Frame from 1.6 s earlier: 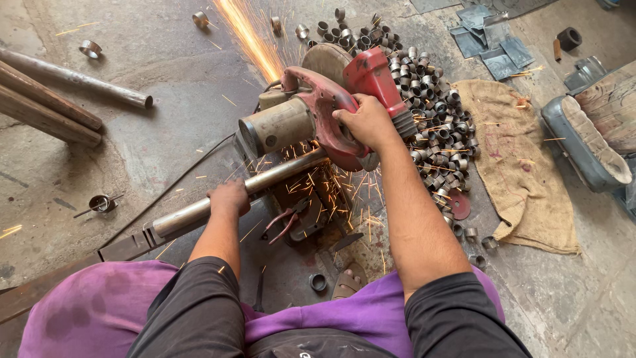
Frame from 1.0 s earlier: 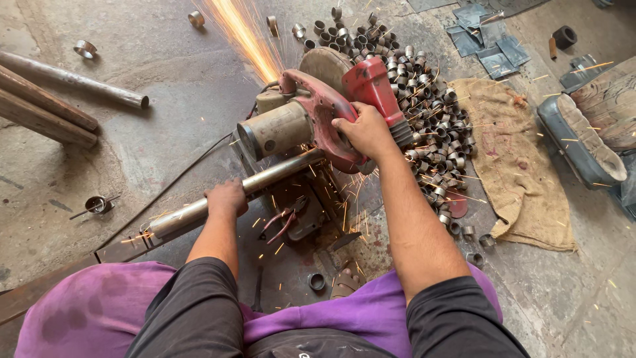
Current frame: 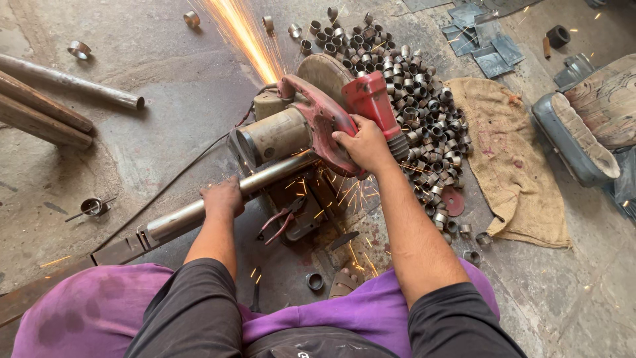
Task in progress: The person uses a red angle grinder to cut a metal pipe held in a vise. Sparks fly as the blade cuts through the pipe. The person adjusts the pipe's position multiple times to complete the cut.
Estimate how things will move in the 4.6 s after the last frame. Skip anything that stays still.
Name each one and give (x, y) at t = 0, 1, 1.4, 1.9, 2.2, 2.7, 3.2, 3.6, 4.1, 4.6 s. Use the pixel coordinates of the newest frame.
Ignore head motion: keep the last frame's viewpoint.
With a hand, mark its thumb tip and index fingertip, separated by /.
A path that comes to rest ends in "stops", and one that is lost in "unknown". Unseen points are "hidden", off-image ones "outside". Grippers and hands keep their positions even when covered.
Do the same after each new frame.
red chop saw: (322, 117) (324, 118) (324, 121) (314, 74) (315, 71) (312, 71) (311, 70) (309, 73) (309, 75) (312, 84)
shiny steel pipe: (235, 192) (233, 193) (233, 190) (239, 182) (241, 179) (250, 177) (244, 177) stops
left hand: (233, 200)/(233, 183) (245, 204)/(235, 182) (242, 203)/(235, 180) (226, 198)/(226, 180) (226, 194)/(226, 179) (236, 188)/(237, 174) (238, 192)/(228, 175) (246, 192)/(236, 174) stops
right hand: (334, 135)/(341, 123) (337, 139)/(342, 126) (337, 142)/(342, 129) (321, 59)/(327, 59) (320, 54)/(328, 56) (317, 54)/(324, 54) (319, 53)/(326, 55) (318, 57)/(325, 58) (318, 60)/(323, 62) (321, 73)/(326, 76)

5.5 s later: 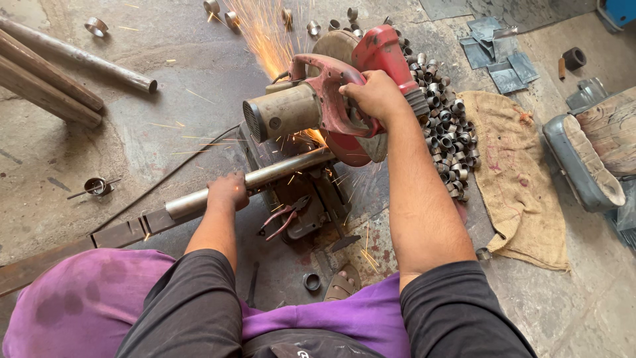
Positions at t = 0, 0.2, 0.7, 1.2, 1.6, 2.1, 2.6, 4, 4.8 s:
red chop saw: (333, 98) (332, 98) (333, 99) (332, 101) (333, 102) (334, 107) (334, 111) (334, 119) (336, 122)
right hand: (343, 91)/(347, 95) (342, 90)/(347, 93) (343, 92)/(347, 94) (343, 95)/(349, 95) (343, 100)/(350, 99) (345, 108)/(352, 104) (345, 117)/(353, 112) (347, 137)/(353, 127) (350, 143)/(354, 133)

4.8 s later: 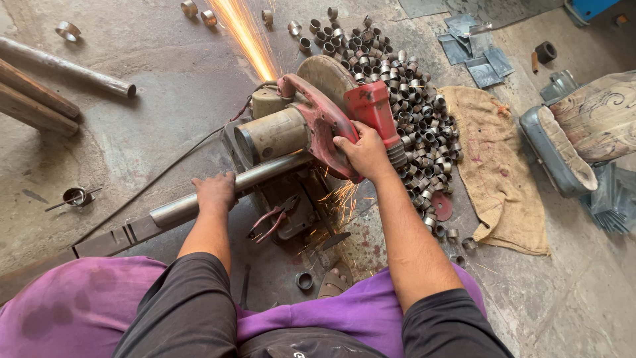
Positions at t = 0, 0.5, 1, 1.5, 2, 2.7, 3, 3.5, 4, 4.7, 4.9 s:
red chop saw: (322, 119) (322, 122) (318, 100) (309, 67) (308, 70) (313, 84) (313, 88) (314, 90) stops
shiny steel pipe: (232, 186) (234, 188) (238, 179) (241, 171) (248, 171) (246, 170) stops
left hand: (233, 200)/(230, 178) (236, 203)/(231, 179) (225, 191)/(228, 173) (230, 182)/(233, 163) (242, 187)/(235, 173) (245, 184)/(234, 170) (235, 183)/(233, 169) stops
right hand: (336, 140)/(340, 129) (339, 141)/(343, 131) (338, 98)/(337, 97) (316, 45)/(324, 47) (317, 47)/(326, 50) (323, 73)/(328, 79) (323, 79)/(328, 85) (323, 81)/(328, 87) (325, 83)/(331, 88) (325, 88)/(333, 92) (326, 90)/(332, 93)

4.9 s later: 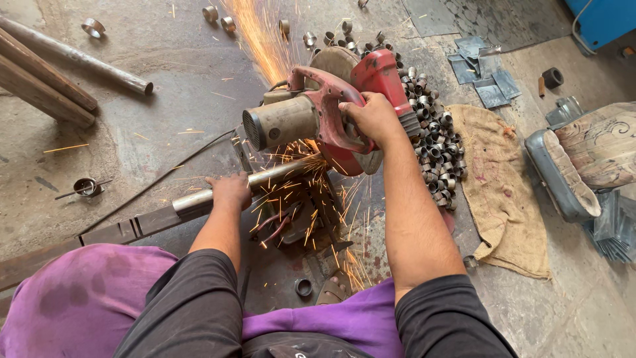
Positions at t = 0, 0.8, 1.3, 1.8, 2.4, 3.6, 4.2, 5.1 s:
red chop saw: (331, 110) (333, 115) (333, 119) (332, 123) (332, 127) (333, 133) (327, 96) (324, 86)
shiny steel pipe: (249, 183) (248, 184) (248, 184) (248, 185) (248, 186) (245, 188) (249, 180) (260, 173)
right hand: (343, 107)/(348, 110) (343, 118)/(348, 117) (344, 126)/(349, 122) (344, 135)/(350, 127) (345, 142)/(350, 134) (347, 153)/(353, 142) (338, 82)/(341, 88) (333, 67)/(338, 73)

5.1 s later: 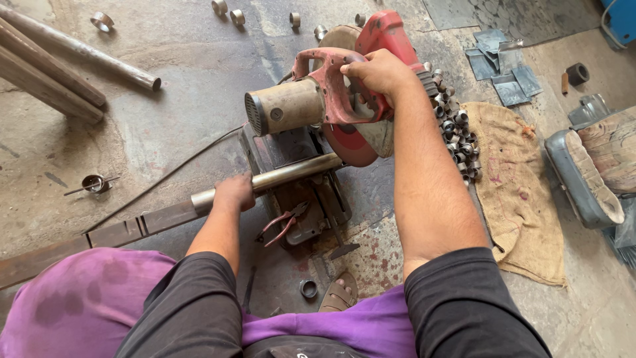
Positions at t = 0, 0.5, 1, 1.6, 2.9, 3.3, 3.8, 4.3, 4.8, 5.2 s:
red chop saw: (335, 92) (333, 90) (329, 84) (330, 84) (332, 92) (335, 103) (334, 106) (334, 107) stops
shiny steel pipe: (266, 180) (261, 178) (254, 163) (251, 171) (264, 181) stops
left hand: (246, 196)/(249, 178) (241, 192)/(241, 174) (241, 179)/(238, 157) (237, 188)/(233, 168) (246, 193)/(251, 178) (247, 195)/(251, 179) (246, 194)/(251, 175) (248, 185)/(250, 180) (248, 194)/(249, 181) (246, 188)/(249, 182)
right hand: (345, 71)/(350, 77) (343, 70)/(351, 72) (340, 59)/(350, 64) (339, 59)/(350, 65) (345, 81)/(350, 86) (346, 95)/(350, 103) (345, 100)/(351, 104) (346, 102)/(352, 106) (348, 105)/(354, 109) (347, 109)/(354, 112)

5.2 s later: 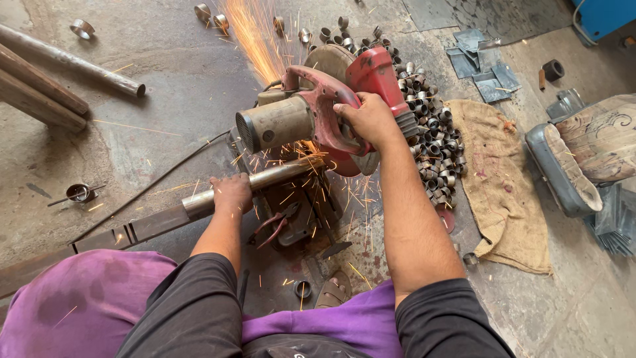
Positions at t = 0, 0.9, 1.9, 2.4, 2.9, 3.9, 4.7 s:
red chop saw: (325, 110) (326, 116) (326, 122) (326, 125) (328, 129) (330, 133) (320, 88)
left hand: (240, 188)/(243, 182) (240, 188)/(242, 182) (240, 195)/(244, 185) (241, 197)/(245, 185) (242, 194)/(245, 183) (247, 201)/(245, 183) (239, 187)/(240, 171)
right hand: (337, 109)/(344, 111) (338, 121)/(344, 118) (340, 136)/(347, 127) (341, 143)/(347, 134) (342, 148)/(348, 138) (347, 154)/(352, 145) (329, 66)/(337, 70)

